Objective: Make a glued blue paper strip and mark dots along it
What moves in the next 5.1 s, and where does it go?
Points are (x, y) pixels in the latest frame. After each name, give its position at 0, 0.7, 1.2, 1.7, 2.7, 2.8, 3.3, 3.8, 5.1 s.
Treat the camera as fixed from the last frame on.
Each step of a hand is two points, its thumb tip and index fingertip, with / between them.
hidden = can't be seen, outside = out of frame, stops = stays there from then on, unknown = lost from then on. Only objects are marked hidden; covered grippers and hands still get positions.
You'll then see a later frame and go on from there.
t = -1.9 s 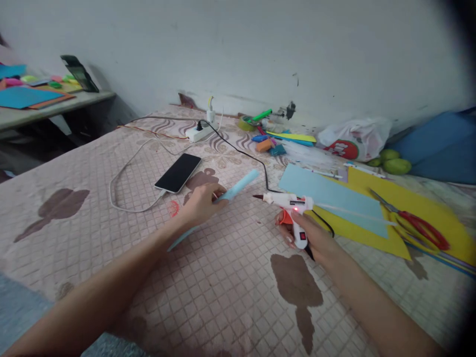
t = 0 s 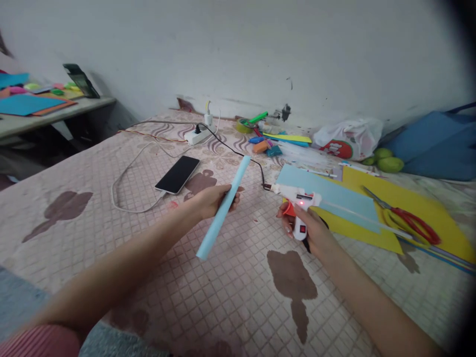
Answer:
white hot glue gun: (300, 199) (297, 201) (294, 203) (293, 203) (285, 211) (283, 218) (280, 230) (290, 204) (300, 206)
left hand: (233, 186)/(242, 190) (225, 185)/(231, 184) (225, 181)/(233, 181) (225, 183)/(233, 183) (228, 187)/(232, 188) (226, 186)/(230, 188) (227, 185)/(228, 187) (224, 183)/(228, 184) (243, 215)/(239, 198)
right hand: (293, 205)/(283, 210) (290, 208)/(282, 211) (289, 212)/(279, 215) (288, 213)/(278, 218) (278, 223)/(269, 227) (276, 232)/(267, 239) (276, 245)/(266, 247) (285, 216)/(275, 220) (291, 214)/(282, 220)

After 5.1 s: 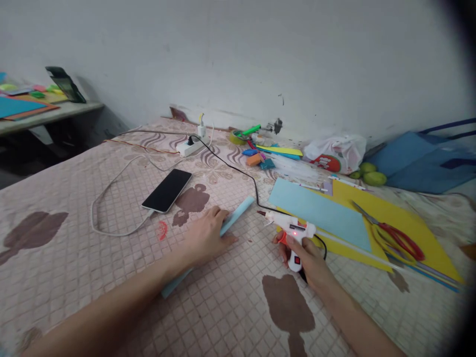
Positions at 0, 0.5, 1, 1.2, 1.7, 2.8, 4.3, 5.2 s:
light blue folded paper strip: (213, 238) (213, 238) (214, 238) (214, 239) (214, 242) (215, 238) (209, 249) (209, 248)
white hot glue gun: (295, 227) (294, 228) (294, 228) (294, 229) (284, 219) (271, 208) (276, 195) (266, 204)
left hand: (238, 238)/(233, 218) (232, 229)/(227, 223) (228, 234)/(223, 222) (228, 234)/(228, 219) (230, 233)/(230, 224) (239, 225)/(235, 214) (236, 230)/(233, 220) (235, 228)/(234, 219)
right hand: (286, 237)/(277, 241) (286, 237)/(277, 242) (285, 239)/(275, 241) (283, 240)/(275, 243) (277, 229)/(281, 246) (267, 221)/(268, 224) (273, 204)/(283, 217) (264, 215)/(272, 220)

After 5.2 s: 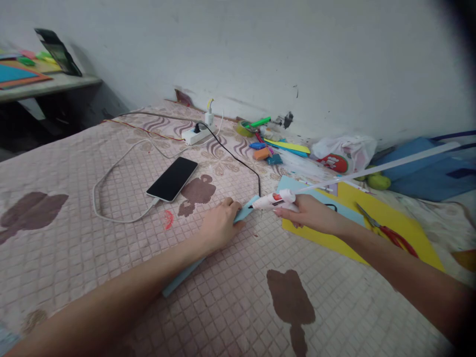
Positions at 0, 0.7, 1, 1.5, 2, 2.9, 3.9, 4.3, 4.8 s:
light blue folded paper strip: (215, 240) (215, 241) (215, 241) (216, 241) (215, 242) (215, 242) (215, 240) (231, 239) (294, 258)
white hot glue gun: (277, 200) (271, 201) (270, 201) (268, 200) (261, 199) (272, 130) (236, 151) (241, 153) (241, 153)
left hand: (242, 222)/(241, 213) (243, 220)/(241, 212) (243, 220)/(241, 213) (242, 221)/(240, 214) (243, 222)/(241, 214) (243, 233)/(240, 209) (235, 248)/(225, 227) (247, 238)/(248, 231) (306, 244)/(311, 247)
right hand: (275, 212)/(281, 216) (270, 211)/(276, 214) (268, 211)/(274, 214) (267, 212)/(272, 213) (261, 212)/(277, 216) (266, 143)/(267, 146) (242, 157)/(238, 147) (300, 185)/(297, 174) (328, 247)/(319, 249)

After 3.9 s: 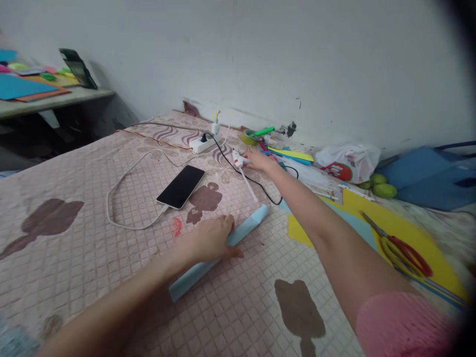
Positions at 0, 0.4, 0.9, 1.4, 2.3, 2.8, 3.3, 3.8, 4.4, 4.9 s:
light blue folded paper strip: (223, 248) (238, 247) (297, 264) (306, 272) (308, 273) (310, 277) (314, 282) (313, 282) (306, 279) (306, 275)
left hand: (243, 256)/(232, 235) (256, 247)/(256, 240) (314, 254)/(319, 257) (324, 271)/(325, 272) (338, 295)/(327, 278) (328, 300)/(315, 292) (334, 306)/(320, 306) (334, 306)/(320, 304) (330, 303)/(316, 301) (326, 302)/(312, 298)
right hand: (247, 165)/(243, 155) (306, 194)/(303, 183) (337, 257)/(327, 259) (327, 266)/(326, 264) (344, 258)/(329, 250) (386, 250)/(350, 237) (396, 253)/(359, 240) (383, 260)/(359, 242) (367, 257)/(346, 239) (362, 248)/(347, 238)

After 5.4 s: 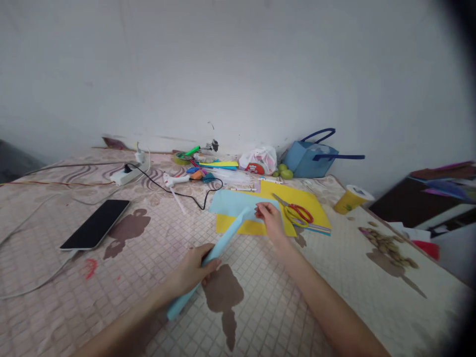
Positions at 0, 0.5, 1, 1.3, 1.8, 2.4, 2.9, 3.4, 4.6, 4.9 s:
white marker with purple band: (244, 189) (245, 187) (236, 226) (239, 232) (250, 190) (243, 187) (249, 189) stops
white marker with pink band and blue tip: (271, 180) (271, 180) (271, 180) (271, 180) (271, 180) (271, 180) (269, 178) (265, 175) (250, 242) (257, 241)
left hand: (221, 260)/(218, 263) (212, 265)/(221, 246) (224, 232)/(227, 221) (224, 232)/(224, 232) (216, 235)/(221, 225) (215, 237)/(220, 230) (214, 238)/(220, 230) (215, 238)/(220, 232) (233, 260)/(230, 258) (239, 262)/(233, 274)
right hand: (260, 204)/(257, 205) (242, 184)/(242, 180) (242, 230)/(239, 232) (246, 235)/(243, 230) (258, 193)/(255, 192) (250, 189)/(247, 189) unknown

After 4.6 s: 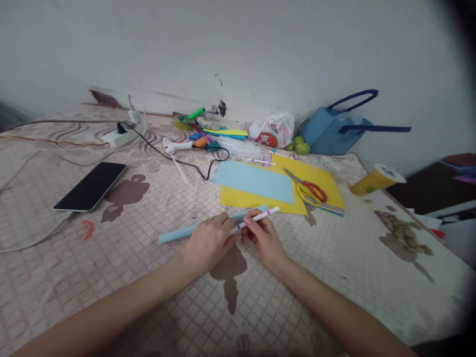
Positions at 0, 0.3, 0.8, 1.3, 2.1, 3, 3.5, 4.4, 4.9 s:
light blue folded paper strip: (214, 224) (214, 224) (218, 222) (218, 247) (240, 272) (243, 267) (243, 270) (243, 277) (243, 277)
white marker with pink band and blue tip: (257, 217) (266, 219) (288, 203) (277, 202) (273, 198) (282, 215) (277, 212) (262, 212) (260, 213)
small white marker cap: (235, 229) (244, 231) (224, 213) (209, 225) (241, 290) (242, 278) (236, 204) stops
left hand: (237, 234)/(234, 231) (244, 237)/(237, 248) (230, 226)/(222, 224) (215, 247)/(212, 240) (242, 291)/(242, 285) (245, 287)/(247, 279) (244, 228)/(239, 215) stops
right hand: (249, 217)/(248, 222) (263, 210)/(264, 221) (279, 199)/(272, 200) (271, 200)/(267, 205) (268, 194)/(263, 198) (265, 211)/(264, 208) (261, 213)/(260, 215) (249, 216)/(249, 219) (248, 217)/(247, 219)

